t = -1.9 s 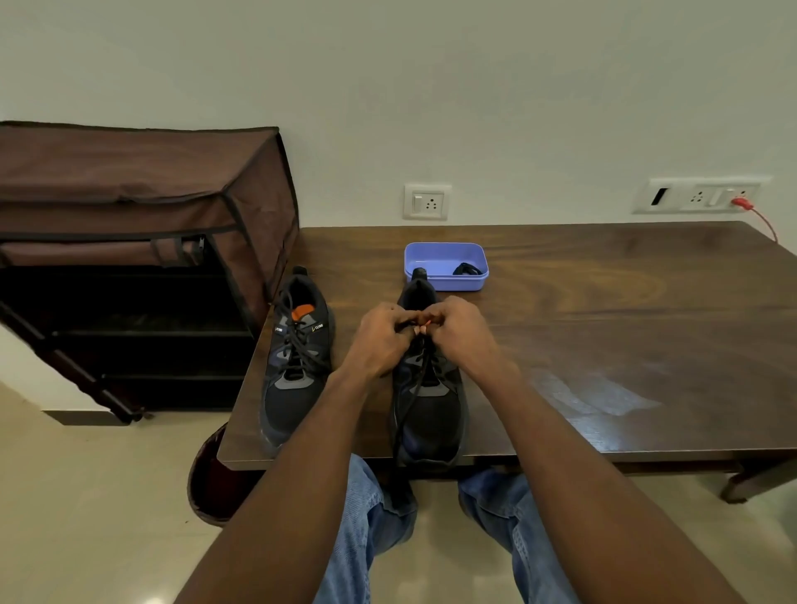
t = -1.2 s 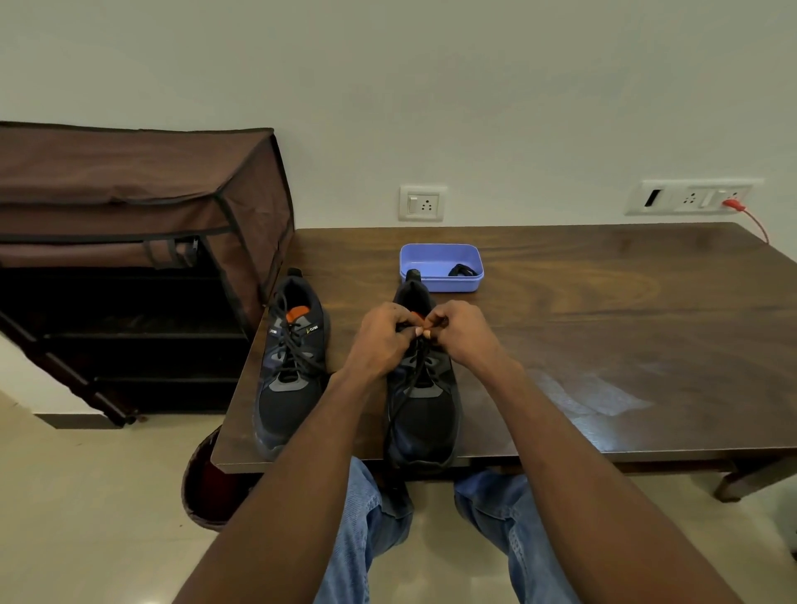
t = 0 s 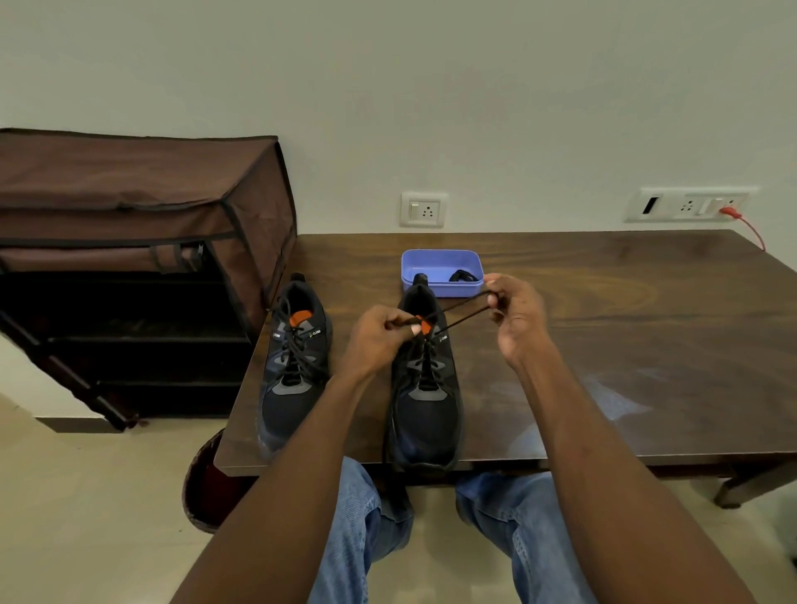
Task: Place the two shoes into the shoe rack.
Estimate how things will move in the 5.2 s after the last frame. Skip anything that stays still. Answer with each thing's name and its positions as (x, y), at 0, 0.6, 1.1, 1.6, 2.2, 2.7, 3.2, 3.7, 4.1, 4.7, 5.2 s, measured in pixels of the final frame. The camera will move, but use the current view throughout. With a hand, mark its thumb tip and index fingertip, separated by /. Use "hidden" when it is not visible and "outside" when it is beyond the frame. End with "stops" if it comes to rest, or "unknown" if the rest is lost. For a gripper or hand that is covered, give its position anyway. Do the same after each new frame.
black sneaker with orange tongue: (425, 390) (441, 383) (445, 383) (442, 384) (438, 400) (442, 398) (443, 397) (444, 398) (444, 398) (438, 399) (414, 393)
black shoelace: (436, 335) (446, 341) (448, 356) (449, 360) (441, 370) (440, 366) (437, 371) (440, 371) (441, 369) (437, 370) (428, 375)
left hand: (416, 329)/(419, 328) (367, 289)/(365, 289) (341, 329)/(314, 307) (440, 331)/(428, 345) (431, 326)/(413, 332) (410, 334)/(420, 339) (416, 336)/(421, 347) (423, 334)/(429, 348) (428, 338)/(430, 347) (430, 334)/(424, 341) (427, 337)/(425, 352)
right hand: (488, 286)/(485, 280) (528, 284)/(527, 289) (508, 354)/(507, 358) (476, 329)/(472, 337) (439, 333)/(435, 345) (454, 333)/(446, 341) (429, 347)/(435, 358) (441, 342)/(427, 343) (438, 332)/(450, 339) stops

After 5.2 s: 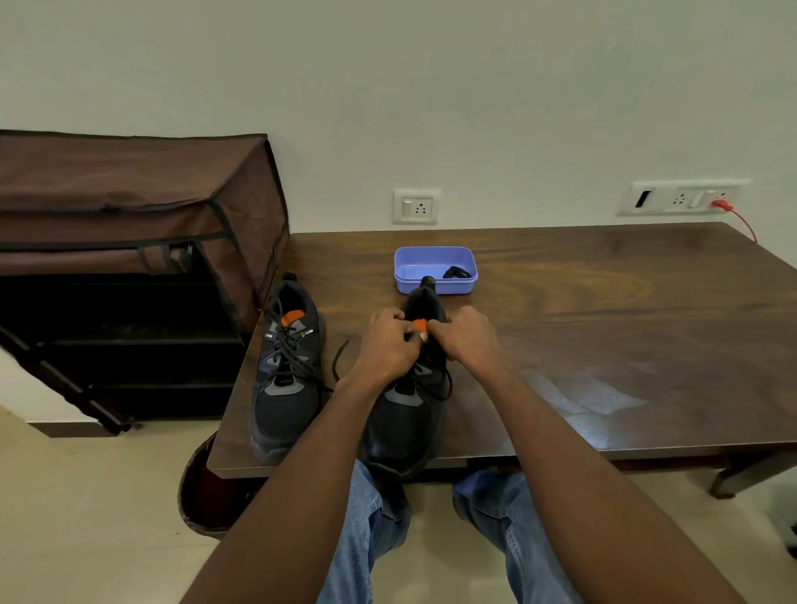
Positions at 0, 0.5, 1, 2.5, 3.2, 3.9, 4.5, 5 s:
black shoelace: (422, 372) (410, 361) (407, 357) (400, 358) (410, 357) (413, 359) (414, 359) (436, 342)
left hand: (421, 334)/(419, 349) (376, 328)/(372, 303) (393, 306)/(397, 313) (349, 319)/(330, 291) (399, 324)/(394, 336) (393, 326)/(394, 333) stops
right hand: (430, 326)/(443, 338) (429, 325)/(445, 341) (429, 325)/(444, 342) (425, 324)/(411, 326) (439, 329)/(434, 336) (418, 329)/(414, 341) (422, 339)/(411, 340) (518, 297)/(514, 310)

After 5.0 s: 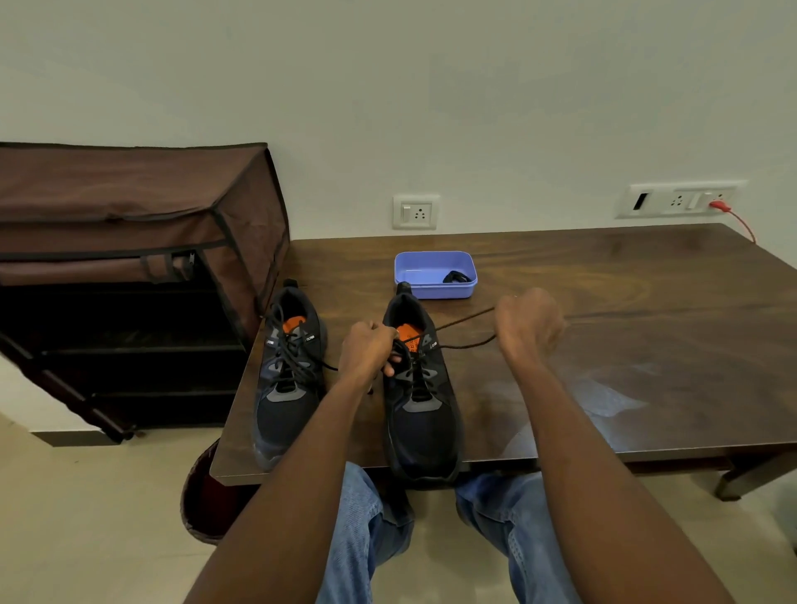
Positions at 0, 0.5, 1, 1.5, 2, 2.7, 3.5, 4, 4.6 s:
black shoelace: (436, 347) (416, 366) (441, 370) (419, 373) (418, 371) (420, 370) (438, 356) (419, 372) (433, 365)
right hand: (516, 302)/(513, 315) (423, 338)/(408, 342) (478, 328)/(482, 330) (411, 333)/(425, 340) (417, 343)/(419, 350) (430, 339)/(427, 350) (462, 325)/(454, 334) (416, 347)/(408, 349) (447, 330)/(434, 318)

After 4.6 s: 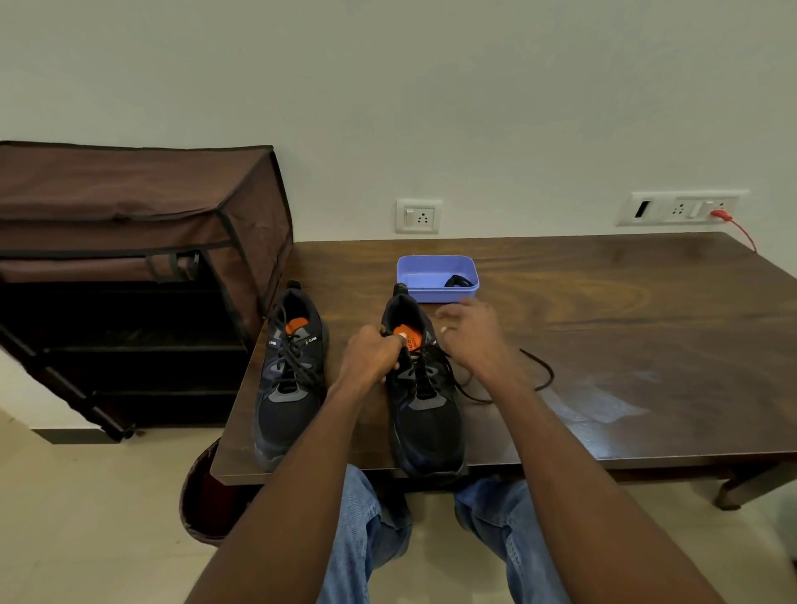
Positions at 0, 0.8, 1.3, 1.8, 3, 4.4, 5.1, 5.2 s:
black shoelace: (435, 367) (431, 365) (431, 361) (447, 364) (425, 371) (420, 369) stops
left hand: (400, 336)/(398, 344) (398, 338)/(399, 345) (399, 336)/(397, 343) (394, 337)/(392, 343) (415, 348)/(412, 352) (415, 348)/(417, 341) stops
right hand: (449, 332)/(437, 320) (441, 334)/(429, 324) (440, 340)/(428, 346) (485, 330)/(479, 342) (430, 332)/(419, 337) (427, 334)/(423, 347) stops

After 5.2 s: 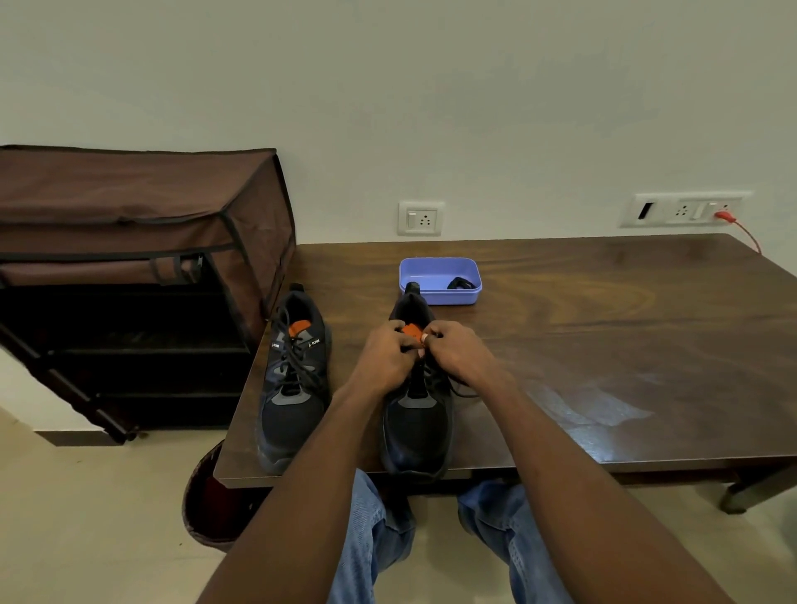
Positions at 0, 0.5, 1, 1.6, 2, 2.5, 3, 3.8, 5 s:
black shoelace: (421, 372) (407, 371) (417, 375) (422, 373) (421, 372) (421, 374) (406, 369) (395, 364) (416, 372)
left hand: (419, 349)/(421, 349) (347, 334)/(335, 320) (418, 337)/(402, 346) (426, 355)/(431, 356) (423, 360)/(418, 369) (421, 349)/(421, 343) (370, 338)/(378, 343) (335, 325)/(346, 327) (416, 355)/(422, 347)
right hand: (427, 334)/(422, 348) (429, 332)/(423, 344) (424, 352)/(415, 343) stops

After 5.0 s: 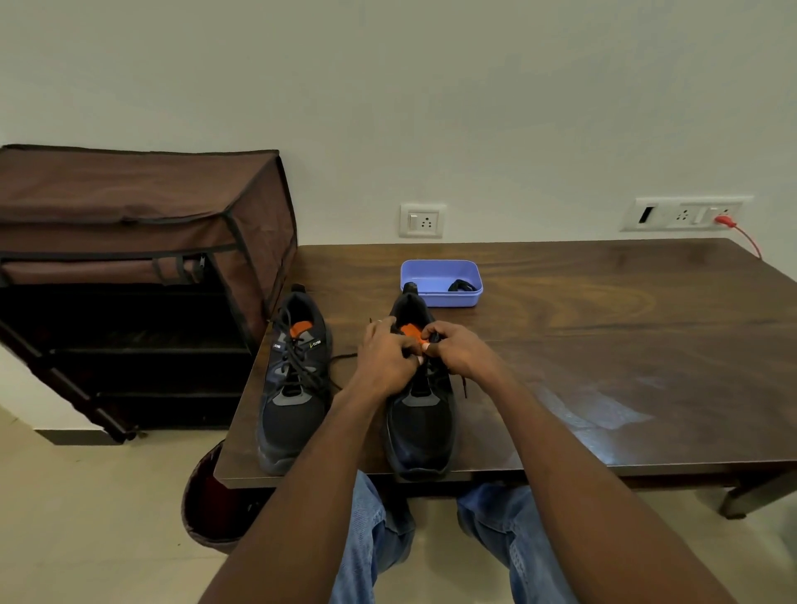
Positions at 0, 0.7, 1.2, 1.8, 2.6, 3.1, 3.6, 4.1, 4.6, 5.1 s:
black shoelace: (417, 374) (400, 360) (416, 372) (409, 371) (403, 375) (409, 374) (426, 361) (414, 370) (438, 356) (416, 371)
left hand: (417, 357)/(423, 349) (359, 332)/(360, 323) (415, 351)/(420, 354) (387, 329)/(379, 344) (399, 344)/(394, 365) (402, 341)/(397, 362) (402, 337)/(395, 362) (407, 336)/(399, 360) (398, 339)/(392, 362) (399, 338)/(397, 362)
right hand: (424, 348)/(417, 340) (424, 347)/(416, 338) (417, 349)/(415, 340) (423, 347)/(411, 348) (429, 352)/(413, 351) (415, 351)/(412, 357) (467, 339)/(459, 347) (416, 359)/(408, 356) (503, 330)/(498, 332) (419, 349)/(415, 356)

